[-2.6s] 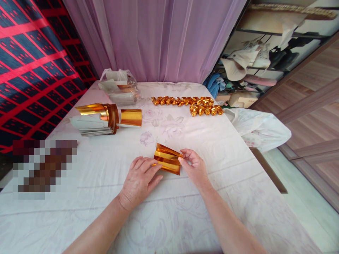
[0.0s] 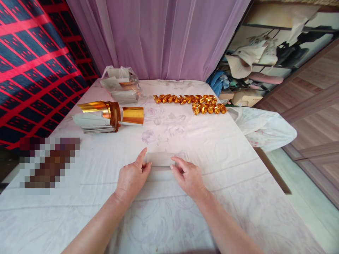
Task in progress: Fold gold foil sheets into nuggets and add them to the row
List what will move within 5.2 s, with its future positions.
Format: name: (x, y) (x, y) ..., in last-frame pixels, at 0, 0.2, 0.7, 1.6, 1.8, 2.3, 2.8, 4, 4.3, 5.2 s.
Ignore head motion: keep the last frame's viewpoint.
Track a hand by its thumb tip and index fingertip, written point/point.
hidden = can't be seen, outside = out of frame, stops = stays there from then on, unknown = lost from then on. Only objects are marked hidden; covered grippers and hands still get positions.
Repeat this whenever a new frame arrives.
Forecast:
left hand: (147, 163)/(145, 149) (147, 164)/(146, 149) (157, 172)/(161, 168) (160, 181)/(163, 168) (161, 181)/(163, 168) (161, 181)/(163, 167) (154, 174)/(156, 173) (167, 184)/(165, 166) stops
right hand: (173, 166)/(170, 160) (173, 165)/(170, 161) (175, 163)/(172, 161) (183, 169)/(170, 164) (183, 169)/(170, 165) (179, 172)/(170, 168) (175, 171)/(171, 168) (174, 159)/(174, 160) (175, 159)/(174, 155) (175, 160)/(172, 159)

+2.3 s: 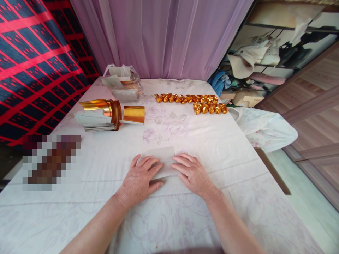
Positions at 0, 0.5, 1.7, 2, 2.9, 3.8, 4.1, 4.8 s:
left hand: (161, 180)/(164, 166) (155, 173)/(156, 171) (167, 183)/(166, 165) stops
right hand: (179, 171)/(170, 167) (176, 170)/(171, 167) (175, 158)/(174, 159) (176, 158)/(175, 155) (175, 159)/(172, 158) (176, 161)/(174, 156) (179, 161)/(176, 158) (176, 161)/(175, 159)

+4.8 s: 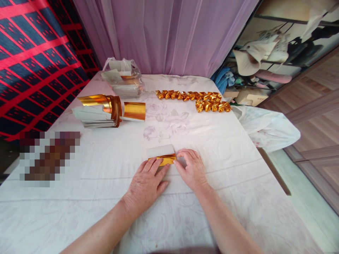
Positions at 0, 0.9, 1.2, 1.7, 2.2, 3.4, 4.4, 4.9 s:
left hand: (168, 181)/(168, 165) (168, 180)/(168, 165) (167, 181)/(168, 165) (167, 180)/(168, 164) (167, 180)/(168, 165) (161, 181)/(162, 167) (151, 181)/(152, 170) (150, 180)/(151, 170)
right hand: (177, 159)/(176, 157) (175, 160)/(175, 160) (177, 159)/(174, 160) (173, 161)/(174, 159) (175, 160)/(171, 154) stops

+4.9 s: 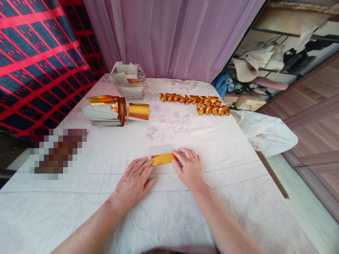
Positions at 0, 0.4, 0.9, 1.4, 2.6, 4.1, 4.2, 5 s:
left hand: (153, 177)/(154, 168) (153, 177)/(154, 168) (153, 177)/(154, 169) (153, 177)/(154, 169) (160, 170)/(164, 159) (163, 172)/(164, 159) (167, 174)/(168, 159) (158, 171)/(162, 158)
right hand: (174, 159)/(173, 154) (163, 161)/(172, 153) (173, 159)/(174, 154) (181, 160)/(175, 151) (163, 173)/(166, 155) (168, 174)/(170, 156) stops

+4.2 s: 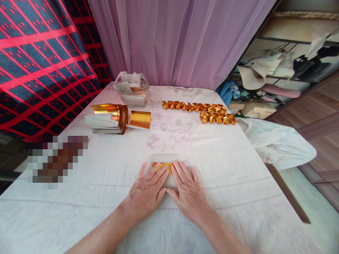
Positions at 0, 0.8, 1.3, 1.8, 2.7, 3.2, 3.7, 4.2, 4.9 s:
left hand: (166, 188)/(168, 171) (157, 184)/(162, 169) (157, 180)/(160, 172) (157, 175)/(159, 172) (155, 171)/(157, 174) stops
right hand: (167, 188)/(170, 167) (170, 189)/(170, 168) (173, 179)/(173, 168) (169, 177)/(166, 170) (166, 174)/(164, 178) (166, 174)/(165, 178) stops

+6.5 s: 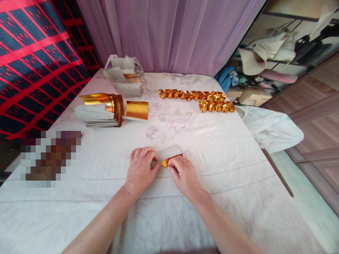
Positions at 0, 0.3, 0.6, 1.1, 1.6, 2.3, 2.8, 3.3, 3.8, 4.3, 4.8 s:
right hand: (171, 166)/(168, 169) (170, 165)/(169, 168) (170, 165)/(169, 169) (169, 165)/(166, 167) (171, 171)/(163, 166) (175, 175)/(166, 170) stops

